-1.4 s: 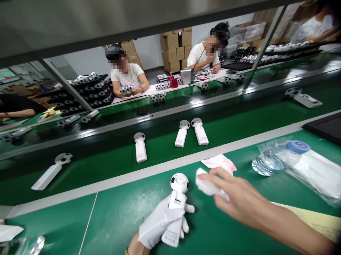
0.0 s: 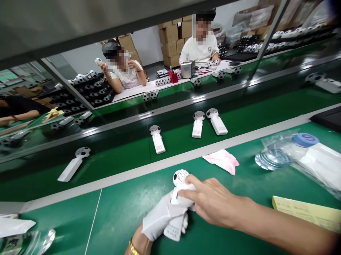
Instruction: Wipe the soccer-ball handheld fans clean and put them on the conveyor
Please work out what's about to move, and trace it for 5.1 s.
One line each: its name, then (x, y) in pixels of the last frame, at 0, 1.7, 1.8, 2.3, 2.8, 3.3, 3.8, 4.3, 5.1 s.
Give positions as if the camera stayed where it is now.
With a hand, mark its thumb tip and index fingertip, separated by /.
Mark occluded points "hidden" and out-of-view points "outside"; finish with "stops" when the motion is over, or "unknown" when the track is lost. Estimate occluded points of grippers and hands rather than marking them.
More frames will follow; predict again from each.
soccer-ball handheld fan: (177, 205) (178, 198) (174, 204) (160, 146) (156, 129) (188, 114) stops
soccer-ball handheld fan: (198, 125) (198, 125) (198, 125) (198, 125) (227, 112) (177, 141) (176, 161) (174, 185) (169, 176)
white foam sponge: (186, 195) (241, 177) stops
white wiping cloth: hidden (193, 161) (192, 162) (194, 140) (222, 129) (195, 171) (202, 185) (193, 171) (183, 154)
left hand: (188, 206)/(190, 205) (193, 195)/(187, 193) (188, 187)/(187, 189) unknown
right hand: (199, 202)/(180, 197) (172, 156)/(165, 158) (178, 150)/(170, 148) (197, 123)/(192, 123) (221, 119)/(225, 118) (185, 156)/(181, 152) (186, 163)/(181, 161) (162, 163)/(158, 169) (169, 140)/(166, 141)

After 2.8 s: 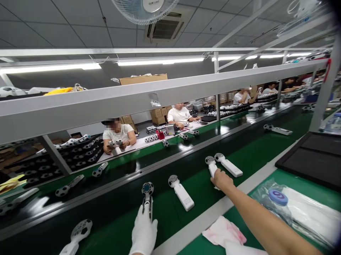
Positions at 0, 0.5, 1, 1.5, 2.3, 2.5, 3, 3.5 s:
soccer-ball handheld fan: (147, 203) (175, 193) stops
soccer-ball handheld fan: (213, 169) (173, 217) (174, 250) outside outside outside (154, 245) (152, 206)
soccer-ball handheld fan: (181, 193) (181, 193) (181, 193) (181, 193) (181, 193) (181, 193) (207, 176) (191, 175)
white wiping cloth: (216, 186) outside outside outside (180, 238) (180, 232) (217, 187) (209, 191)
left hand: (151, 220)/(147, 204) (179, 234)/(164, 219) unknown
right hand: (212, 175)/(215, 173) (183, 241)/(179, 233) outside/(179, 254) outside (162, 217)/(158, 218) (171, 205)/(168, 206) (212, 182)/(213, 179) (195, 181)/(197, 186)

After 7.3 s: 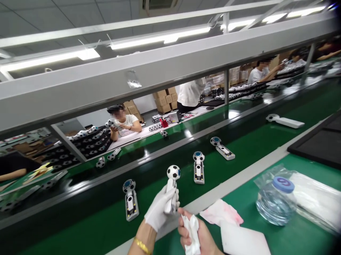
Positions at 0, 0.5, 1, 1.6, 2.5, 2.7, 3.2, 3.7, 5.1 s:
soccer-ball handheld fan: (171, 190) outside outside outside outside outside outside outside outside
white wiping cloth: (191, 233) (192, 236) outside outside outside outside outside outside outside
left hand: (176, 188)/(176, 186) outside outside outside outside outside outside outside unknown
right hand: (183, 211)/(180, 211) (185, 215)/(181, 211) (143, 249)/(131, 245) (139, 254)/(128, 240) (159, 244)/(156, 235) outside/(149, 245) outside/(151, 247) outside/(154, 246) outside/(171, 251)

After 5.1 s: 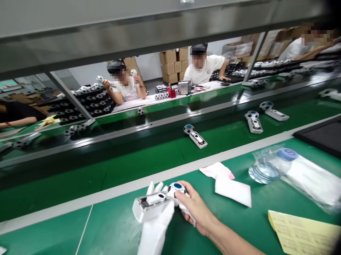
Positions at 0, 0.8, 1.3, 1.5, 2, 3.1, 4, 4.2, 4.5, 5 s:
soccer-ball handheld fan: (161, 200) (171, 189) (171, 189) (171, 188) (173, 189) (171, 189) (140, 191) (131, 205) (130, 223) (140, 215)
white foam sponge: (233, 191) (216, 195) (194, 215) (191, 216) (199, 215) (196, 216) (225, 185) (228, 187) stops
white wiping cloth: (186, 210) (235, 211) hidden hidden hidden hidden (235, 203) (222, 211) (182, 223) (179, 216)
right hand: (175, 194)/(174, 187) (229, 203)/(211, 188) (211, 224)/(184, 209) (208, 226)/(182, 211) (212, 220)/(188, 209) (210, 223)/(185, 208) (231, 189)/(222, 174) (212, 202)/(206, 187) (175, 214)/(167, 210) (174, 207)/(167, 206)

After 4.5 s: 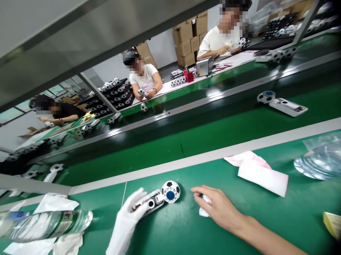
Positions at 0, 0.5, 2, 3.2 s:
soccer-ball handheld fan: (157, 199) (164, 193) (182, 189) (183, 196)
white wiping cloth: (205, 206) (201, 199) (210, 196) (215, 191)
left hand: (145, 202)/(142, 189) (167, 197)/(164, 191) (178, 191)/(181, 191) (194, 193)/(191, 188)
right hand: (197, 197)/(190, 193) (196, 190)/(189, 189) (198, 189)/(191, 172) (205, 169)/(195, 170)

